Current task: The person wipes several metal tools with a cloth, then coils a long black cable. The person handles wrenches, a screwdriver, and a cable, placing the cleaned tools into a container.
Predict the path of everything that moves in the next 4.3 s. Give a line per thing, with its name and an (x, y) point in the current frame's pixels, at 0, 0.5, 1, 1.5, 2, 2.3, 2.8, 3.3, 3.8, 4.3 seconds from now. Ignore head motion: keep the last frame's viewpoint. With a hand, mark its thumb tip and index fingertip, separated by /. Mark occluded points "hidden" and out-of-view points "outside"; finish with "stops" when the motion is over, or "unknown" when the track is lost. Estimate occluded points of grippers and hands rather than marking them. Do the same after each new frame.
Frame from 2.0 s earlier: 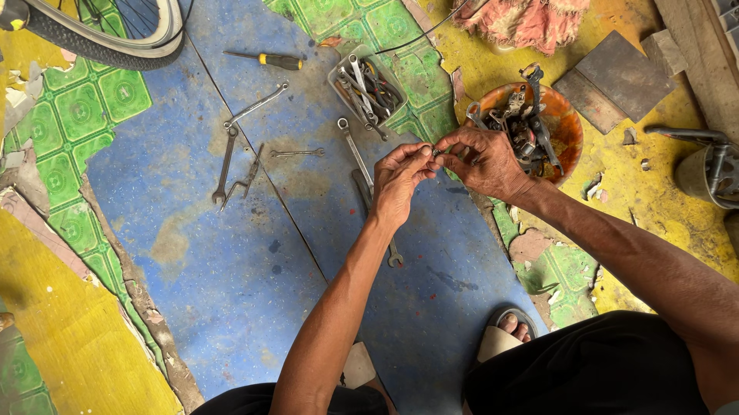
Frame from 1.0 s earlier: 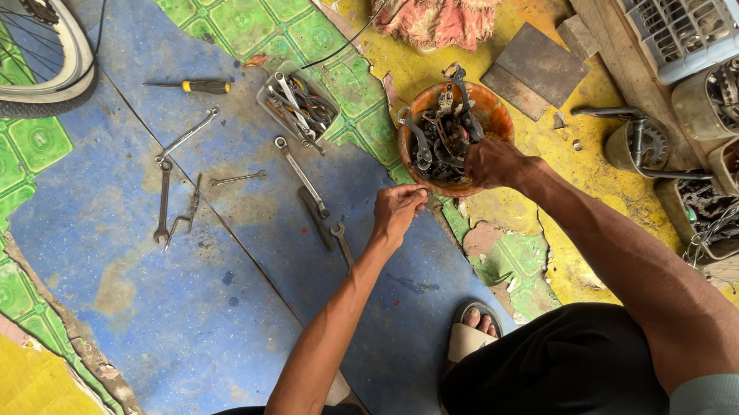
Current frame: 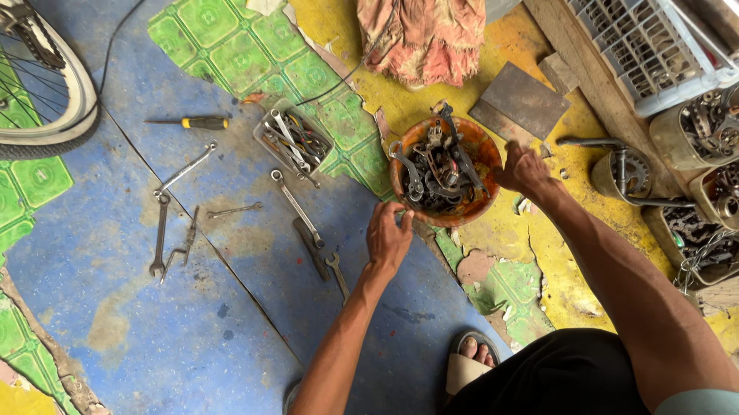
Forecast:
orange bowl of metal parts: (446, 169) (435, 175) (403, 194) (441, 256) hidden hidden hidden hidden outside outside
left hand: (413, 211)/(403, 206) (391, 182)/(378, 172) (341, 184)/(348, 183) (279, 221)/(288, 226) unknown
right hand: (490, 166)/(502, 149) (458, 163)/(478, 152) (444, 180)/(433, 175) (593, 287)/(559, 252) unknown

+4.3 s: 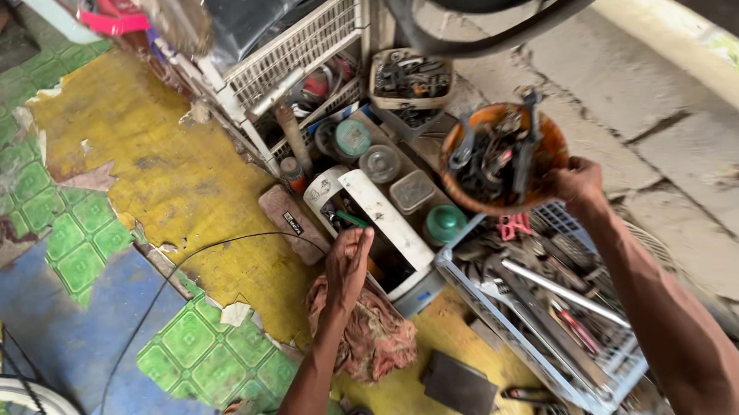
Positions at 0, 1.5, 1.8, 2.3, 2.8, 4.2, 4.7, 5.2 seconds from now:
orange bowl of metal parts: (503, 158) (469, 174) (457, 200) stops
pink rag: (369, 332) (369, 332) (360, 330) (342, 327) (352, 347) (328, 343) (337, 349) (338, 351)
dark square metal plate: (461, 384) (461, 384) (461, 384) (461, 384) (461, 384) (442, 385) (448, 360) (453, 359)
left hand: (367, 229)/(364, 231) (349, 240)/(338, 249) (354, 296)/(335, 275) (318, 328)/(316, 324) (317, 341)/(324, 333) (322, 321)/(331, 334) (336, 326)/(343, 340) (344, 335)/(344, 326)
right hand: (542, 167)/(543, 160) (509, 176)/(506, 158) (463, 236)/(460, 222) (372, 354)/(353, 328) (374, 334)/(368, 335) (446, 411)/(428, 365) (456, 379)/(475, 360) (463, 361)/(478, 347)

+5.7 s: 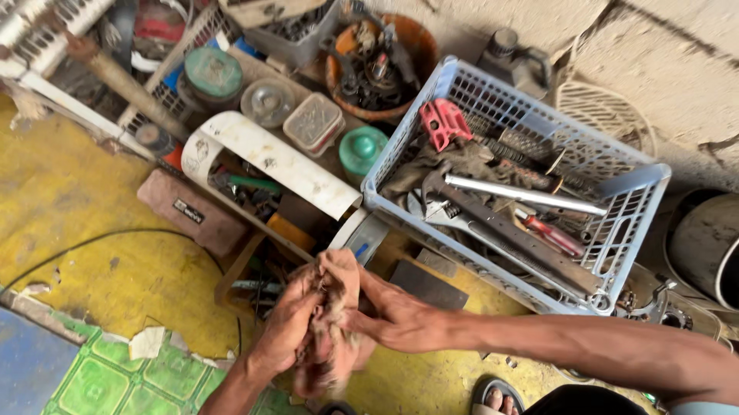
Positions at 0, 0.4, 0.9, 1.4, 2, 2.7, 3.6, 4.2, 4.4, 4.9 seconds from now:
pink rag: (330, 323) (347, 311) (394, 302) (382, 325) (378, 331) (355, 335) (363, 317) outside outside outside
left hand: (321, 288)/(338, 268) (312, 316)/(328, 287) (203, 343)/(210, 318) (272, 323)/(272, 308) (300, 303)/(301, 305) (317, 289)/(340, 299) (325, 279)/(342, 271) outside outside outside
right hand: (344, 314)/(334, 271) (377, 278)/(368, 275) (384, 313)/(367, 297) (382, 310)/(354, 284) (382, 313)/(362, 286) (368, 293)/(374, 297) (342, 279)/(342, 273) outside outside outside

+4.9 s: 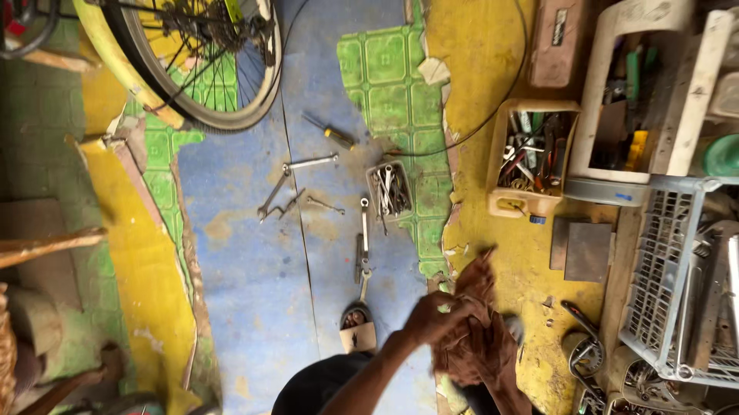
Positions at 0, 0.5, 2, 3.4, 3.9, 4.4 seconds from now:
pink rag: (468, 323) (446, 289) (443, 261) (439, 238) (445, 245) (444, 248)
left hand: (468, 309)/(460, 313) (392, 213)/(378, 211) (406, 225)/(411, 231) (421, 221)/(421, 222) (432, 228)/(437, 230) (419, 219)/(420, 217)
right hand: (473, 322)/(485, 313) (457, 268)/(458, 261) (436, 238)/(436, 239) (430, 201)/(428, 197) (440, 217)/(437, 212) (435, 221)/(434, 219)

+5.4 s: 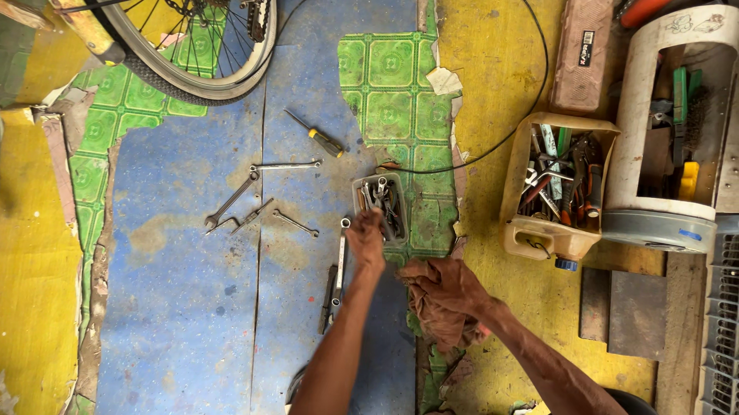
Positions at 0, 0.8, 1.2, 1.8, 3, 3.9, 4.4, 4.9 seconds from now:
pink rag: (443, 309) (455, 317) (459, 322) (460, 319) (480, 265) (459, 302) (464, 299) (473, 327)
long silver combination wrench: (341, 259) (341, 259) (341, 259) (341, 259) hidden (440, 206) (433, 200) (465, 217)
left hand: (376, 208)/(378, 212) (387, 168)/(395, 163) (389, 167)/(400, 162) (200, 376)/(182, 381) (465, 245)/(476, 243) (439, 169)/(446, 173) (441, 204)/(448, 212) (468, 206)/(471, 214)
right hand: (418, 277)/(422, 278) (438, 294)/(454, 294) (445, 297)/(463, 300) (454, 297)/(473, 299) (490, 210)/(483, 215) (438, 275)/(440, 272) (451, 265)/(451, 254) (436, 321)/(454, 287)

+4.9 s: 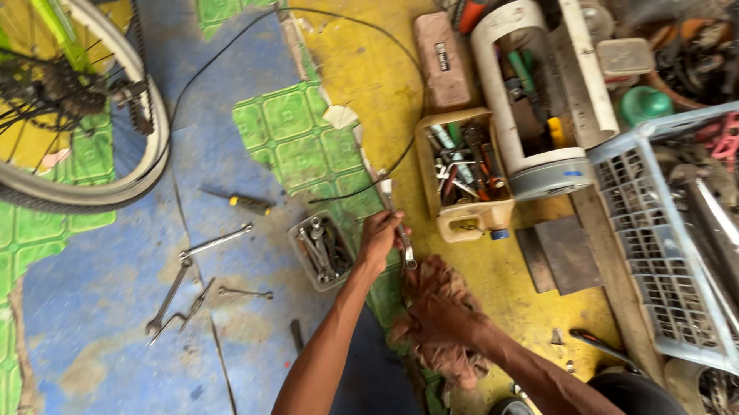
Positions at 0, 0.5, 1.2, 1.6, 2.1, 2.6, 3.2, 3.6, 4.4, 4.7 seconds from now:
pink rag: (445, 320) (459, 325) (447, 315) (427, 322) (412, 322) (446, 340) (450, 331) (437, 336) (419, 302) (438, 301)
long silver combination wrench: (398, 224) (430, 196) (469, 162) stops
dark flat metal file: (297, 337) (297, 337) (297, 337) (302, 368) (332, 292) (429, 207) (454, 176) stops
open-end steel wrench: (319, 395) (319, 395) (319, 395) (319, 395) (319, 395) (319, 395) (319, 395) (320, 407) (374, 307) (404, 251)
left hand: (400, 214)/(405, 220) (430, 169)/(432, 166) (305, 260)/(290, 260) (320, 371)/(300, 372) (350, 279)/(347, 272) (434, 213)/(423, 223) (364, 300)/(346, 299) (326, 392)/(305, 387) (383, 263)/(390, 253) (398, 258)/(402, 255)
right hand: (410, 330)/(415, 291) (435, 338)/(440, 319) (411, 330)/(409, 325) (385, 331)/(405, 319) (389, 308)/(373, 298) (414, 344)/(428, 329) (421, 332)/(421, 295) (403, 328)/(419, 319) (402, 282)/(405, 264) (414, 279)/(411, 274)

